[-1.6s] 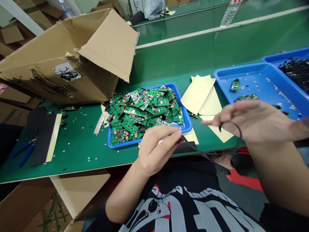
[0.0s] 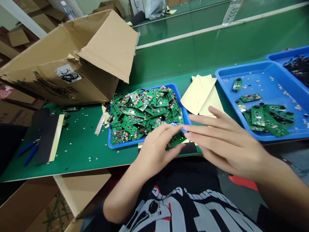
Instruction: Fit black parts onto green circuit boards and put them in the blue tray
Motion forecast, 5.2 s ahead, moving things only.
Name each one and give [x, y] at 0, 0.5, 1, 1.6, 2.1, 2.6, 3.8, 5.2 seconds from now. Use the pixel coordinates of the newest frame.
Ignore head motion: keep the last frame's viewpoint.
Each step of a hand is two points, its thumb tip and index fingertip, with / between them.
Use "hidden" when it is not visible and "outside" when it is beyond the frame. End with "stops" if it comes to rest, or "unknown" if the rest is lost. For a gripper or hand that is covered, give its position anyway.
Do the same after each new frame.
green circuit board: [176, 139] [172, 129] [167, 126] [168, 133] [173, 136] [182, 141] [183, 122] [184, 124]
black foam strip: [200, 122] [195, 125] [188, 138] [189, 148] [192, 154] [189, 135] [196, 162] [189, 142]
left hand: [183, 144]/[185, 128] [177, 133]/[178, 121] [171, 126]/[170, 116] [178, 136]/[177, 121] [182, 143]/[189, 125] [186, 151]/[189, 136] [186, 144]/[185, 136] [181, 131]/[188, 120]
right hand: [202, 142]/[187, 138] [185, 124]/[178, 121] [181, 125]/[179, 131] [187, 124]/[186, 131] [190, 129]/[188, 136] [195, 135]/[187, 140] [191, 137]/[185, 139] [188, 128]/[184, 132]

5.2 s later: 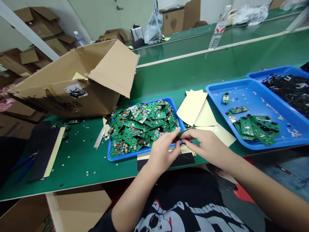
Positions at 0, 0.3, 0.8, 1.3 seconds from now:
green circuit board: [181, 135] [180, 133] [190, 128] hidden
black foam strip: [186, 152] [185, 150] [191, 136] [206, 149]
left hand: [178, 142]/[184, 132] [179, 139]/[183, 136] [188, 134]/[195, 129] [203, 139]/[210, 138]
right hand: [185, 139]/[181, 143] [184, 137]/[181, 140] [194, 133]/[192, 136] [207, 138]/[209, 143]

